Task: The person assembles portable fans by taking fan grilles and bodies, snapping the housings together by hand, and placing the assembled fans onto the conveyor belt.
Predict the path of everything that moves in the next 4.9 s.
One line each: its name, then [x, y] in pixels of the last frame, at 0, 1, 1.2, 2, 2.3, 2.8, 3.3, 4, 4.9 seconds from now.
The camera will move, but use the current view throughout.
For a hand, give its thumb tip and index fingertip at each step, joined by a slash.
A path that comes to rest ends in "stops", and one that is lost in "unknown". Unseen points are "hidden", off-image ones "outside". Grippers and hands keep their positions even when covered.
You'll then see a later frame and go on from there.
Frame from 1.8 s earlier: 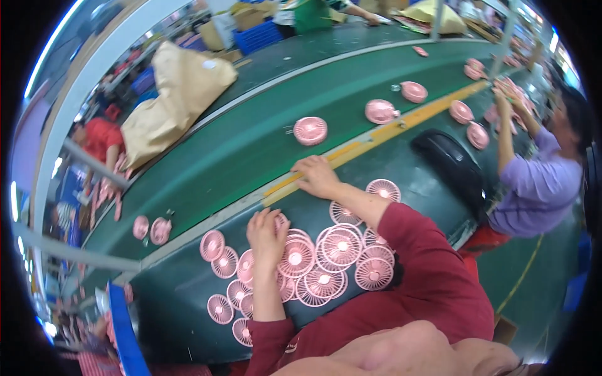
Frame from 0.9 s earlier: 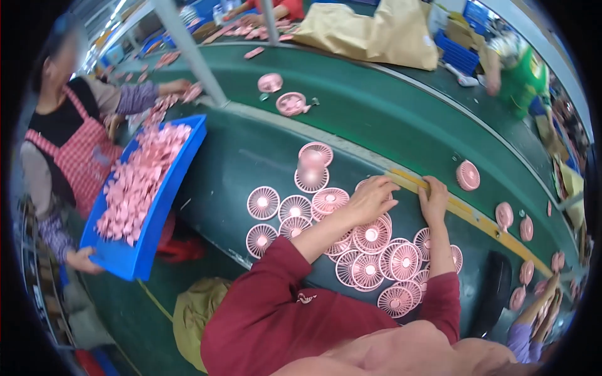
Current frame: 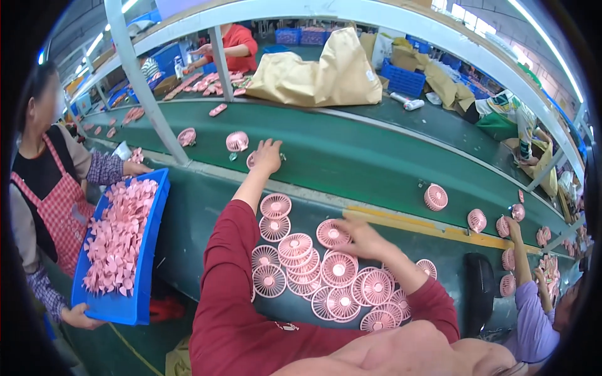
pink fan body: [255, 161] [325, 224] [340, 233] [326, 232] [375, 201] [450, 218] stops
pink fan body: [237, 142] [237, 142] [237, 142] [237, 142] [237, 142] [237, 142] [237, 142] [287, 157] [335, 225]
round pink fan grille: [333, 233] [339, 216] [345, 224] [327, 222] [378, 197] [451, 217] stops
round pink fan grille: hidden [338, 240] [338, 240] [338, 240] [338, 240] [335, 236] [353, 226] [344, 230] [337, 220]
round pink fan grille: [276, 206] [276, 206] [276, 206] [276, 206] [276, 206] [276, 206] [316, 219] stops
left hand: [273, 157]/[277, 142] [303, 195]/[315, 186] [306, 197]/[327, 193] [310, 205]/[314, 192] [275, 224]/[268, 206] [278, 223]/[273, 206] [303, 222]/[307, 210] [292, 169]/[295, 143] [316, 202]/[336, 197]
right hand: [334, 249]/[332, 223] [332, 210]/[340, 200] [333, 215]/[340, 191] [316, 210]/[317, 188] [368, 195]/[377, 180] [339, 247]/[335, 223] [351, 244]/[351, 218] [350, 242]/[356, 215] [329, 236]/[332, 214]

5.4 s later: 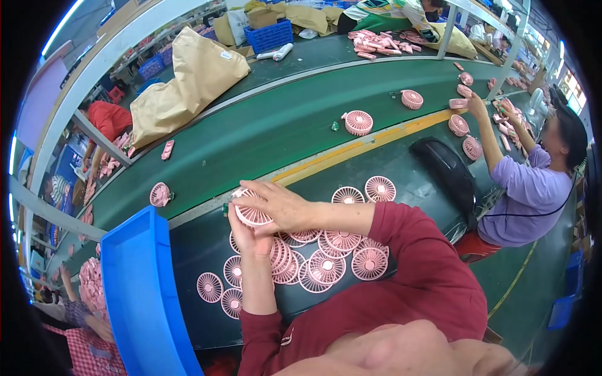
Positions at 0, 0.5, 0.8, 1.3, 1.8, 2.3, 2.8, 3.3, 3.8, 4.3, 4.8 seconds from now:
pink fan body: [251, 211] [231, 208] [271, 163] [362, 132] [362, 132] [362, 132] [362, 132] [362, 132] [362, 132] [362, 132] [355, 130]
pink fan body: [161, 195] [161, 195] [161, 195] [161, 195] [179, 190] [199, 177] [235, 203] [203, 227] [186, 236] [224, 197] [264, 160]
round pink fan grille: [253, 207] [235, 203] [274, 159] [363, 131] [363, 131] [363, 131] [363, 131] [363, 131] [363, 131] [363, 131] [355, 129]
round pink fan grille: [235, 216] [235, 216] [235, 216] [238, 212] [238, 209] [241, 179] [242, 191] [212, 217] [192, 229] [225, 192] [261, 160]
left hand: [229, 204]/[245, 188] [232, 213]/[227, 198] [264, 194]/[251, 183] [186, 176]/[182, 159] [185, 179]/[183, 172] [200, 165]/[197, 164] [222, 192]/[226, 185] [210, 197]/[220, 188] [212, 202]/[215, 194] [240, 191]/[228, 185] [290, 204]/[283, 194]
right hand: [257, 235]/[237, 201] [239, 206]/[228, 190] [267, 162]/[264, 148] [265, 213]/[242, 200] [267, 217]/[246, 206] [257, 181]/[255, 175] [252, 186]/[247, 166] [238, 221]/[225, 179] [230, 214]/[221, 177] [244, 184]/[241, 163] [350, 143]/[353, 137]

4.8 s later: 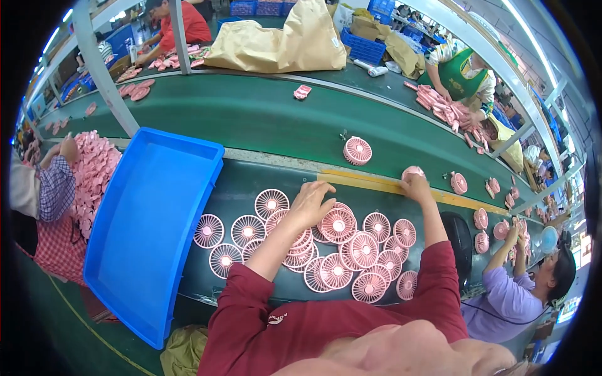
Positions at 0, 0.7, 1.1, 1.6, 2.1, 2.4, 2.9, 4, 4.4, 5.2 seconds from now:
pink fan body: [413, 176] [430, 167] stops
round pink fan grille: [414, 175] [431, 167] stops
left hand: [331, 202]/[329, 190] [335, 216]/[333, 205] [338, 216]/[334, 203] [336, 212]/[334, 203] [332, 209]/[335, 207] [328, 212]/[333, 207] [332, 208]/[328, 204] [328, 207]/[326, 207] stops

